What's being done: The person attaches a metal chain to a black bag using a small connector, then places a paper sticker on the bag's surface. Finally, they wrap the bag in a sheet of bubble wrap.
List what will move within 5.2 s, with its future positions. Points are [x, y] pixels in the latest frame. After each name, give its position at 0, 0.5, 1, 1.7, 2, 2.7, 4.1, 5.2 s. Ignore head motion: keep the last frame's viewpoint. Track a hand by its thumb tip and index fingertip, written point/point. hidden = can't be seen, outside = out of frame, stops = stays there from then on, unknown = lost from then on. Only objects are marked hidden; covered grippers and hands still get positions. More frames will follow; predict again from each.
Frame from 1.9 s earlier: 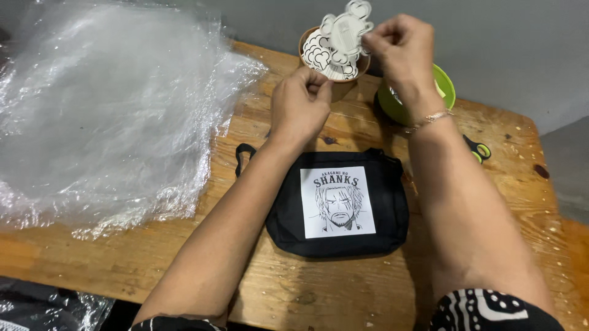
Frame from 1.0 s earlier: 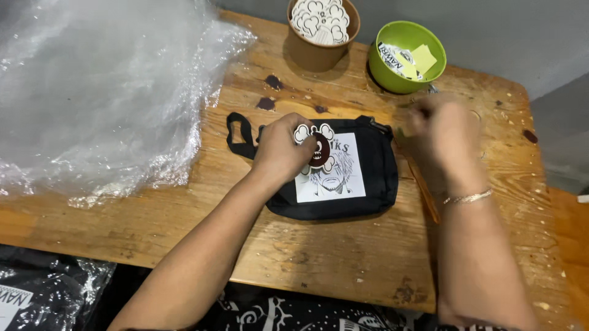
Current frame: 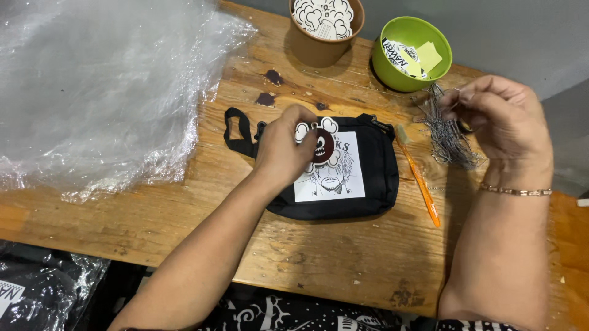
small metal ball chain: [451, 103] [349, 140] [359, 132] [326, 137] [335, 136] [344, 116] [329, 125] [333, 121]
left hand: [312, 132]/[315, 124] [341, 145]/[345, 147] [328, 125]/[323, 144] [321, 131]/[319, 149] [320, 158]/[293, 131] [315, 135]/[306, 115] [329, 139]/[331, 119] [333, 138]/[332, 116]
right hand: [459, 97]/[461, 96] [351, 145]/[352, 146] [391, 137]/[388, 141] [333, 140]/[325, 136] [340, 133]/[336, 130] [351, 119]/[346, 113] [335, 120]/[332, 120] [338, 118]/[338, 119]

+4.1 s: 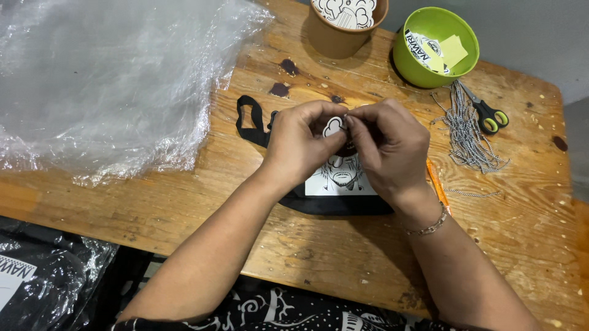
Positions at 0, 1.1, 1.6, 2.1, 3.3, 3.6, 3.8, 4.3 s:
skull-and-crossbones tag: [339, 138] [342, 135] [341, 134] [348, 148] [356, 156] [331, 147] [328, 152] [320, 163]
small metal ball chain: [345, 120] [349, 115] [350, 114] [352, 123] [355, 128] [333, 127] [337, 132] [346, 145]
left hand: [343, 134]/[347, 113] [348, 133]/[348, 110] [342, 130]/[346, 98] [345, 123]/[349, 132] [342, 117]/[348, 125] [318, 100]/[319, 107] [316, 102]/[311, 106] [312, 110]/[305, 110]
right hand: [352, 115]/[349, 114] [355, 113]/[355, 113] [353, 114]/[354, 108] [353, 128]/[355, 120] [353, 132]/[352, 121] [338, 131]/[334, 120] [321, 144]/[322, 143] [362, 147]/[360, 149]

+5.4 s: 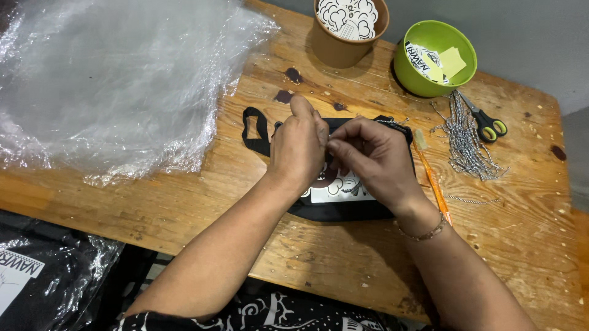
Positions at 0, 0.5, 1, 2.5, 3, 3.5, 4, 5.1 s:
skull-and-crossbones tag: [326, 171] [331, 173] [340, 172] [360, 177] [366, 174] [359, 174] [358, 172] [362, 175]
black bag with Shanks print: [343, 170] [343, 170] [343, 170] [345, 169] [351, 182] [334, 185] stops
small metal ball chain: [328, 144] [339, 141] [346, 133] [360, 147] [364, 139] [358, 145] [355, 144] [364, 137]
left hand: [318, 119]/[312, 121] [321, 121]/[313, 122] [337, 129]/[331, 130] [315, 132]/[305, 125] [307, 154]/[295, 154] [336, 116]/[329, 123] [340, 109]/[329, 112] [346, 116]/[345, 119]
right hand: [331, 146]/[330, 142] [347, 134]/[348, 131] [355, 135]/[344, 117] [367, 150]/[361, 148] [367, 136]/[364, 132] [361, 143]/[360, 138] [358, 145]/[355, 139] [359, 138]/[356, 131]

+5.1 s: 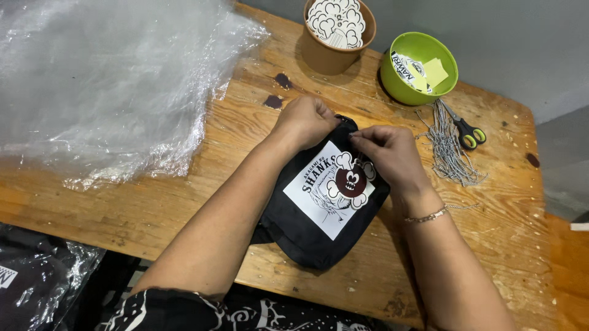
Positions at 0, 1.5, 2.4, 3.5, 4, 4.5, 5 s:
skull-and-crossbones tag: [351, 180] [360, 167] [361, 168] [358, 164] [430, 212] [358, 201] [343, 206]
black bag with Shanks print: [326, 191] [328, 203] [326, 205] [326, 204] [326, 204] [317, 201] [317, 203]
small metal ball chain: [352, 143] [375, 121] [376, 114] [371, 113] [370, 170] [322, 153] hidden
left hand: [335, 121]/[334, 125] [346, 128]/[342, 133] [345, 129]/[333, 138] [331, 133]/[321, 136] [345, 128]/[316, 127] [309, 88]/[321, 81] [324, 109]/[343, 113]
right hand: [347, 144]/[345, 137] [377, 120]/[378, 125] [382, 114]/[377, 118] [376, 111]/[371, 114] [381, 174]/[369, 178] [323, 152]/[325, 157] [327, 157]/[319, 155]

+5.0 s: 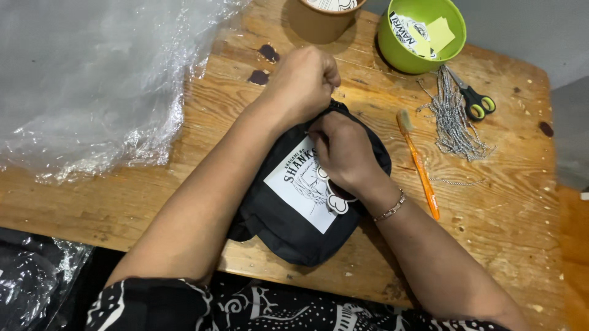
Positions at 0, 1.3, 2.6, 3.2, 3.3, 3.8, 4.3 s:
skull-and-crossbones tag: [339, 188] [346, 185] [347, 164] [346, 167] [346, 168] [344, 168] [352, 162]
small metal ball chain: hidden [313, 132] [346, 118] [346, 119] [345, 119] [340, 118] [338, 107]
left hand: [315, 83]/[336, 87] [318, 111]/[313, 111] [329, 121]/[327, 118] [320, 120]/[320, 129] [322, 120]/[317, 135] [312, 117]/[322, 119] [318, 112]/[323, 93]
right hand: [320, 137]/[312, 135] [315, 135]/[311, 132] [343, 115]/[343, 112] [340, 117]/[340, 111] [341, 116]/[340, 112] [337, 117]/[334, 112] [340, 106]/[339, 101]

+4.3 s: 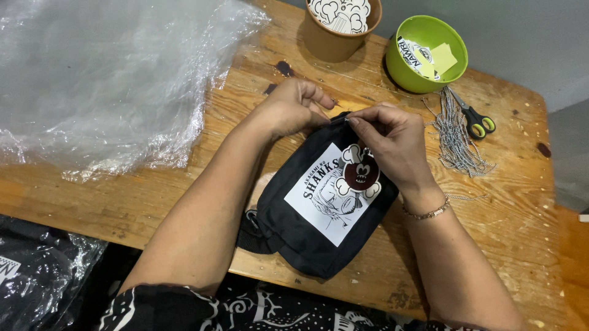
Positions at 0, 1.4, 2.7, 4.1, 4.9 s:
black bag with Shanks print: [329, 195] [337, 205] [339, 208] [338, 208] [334, 211]
small metal ball chain: [349, 120] [345, 131] [346, 134] [343, 135] [333, 132]
left hand: [329, 124]/[333, 107] [335, 129]/[338, 115] [338, 133]/[339, 116] [341, 133]/[337, 118] [337, 130]/[336, 135]
right hand: [351, 119]/[349, 114] [349, 131]/[346, 127] [349, 135]/[350, 131] [350, 137]/[349, 134] [336, 135]/[335, 134]

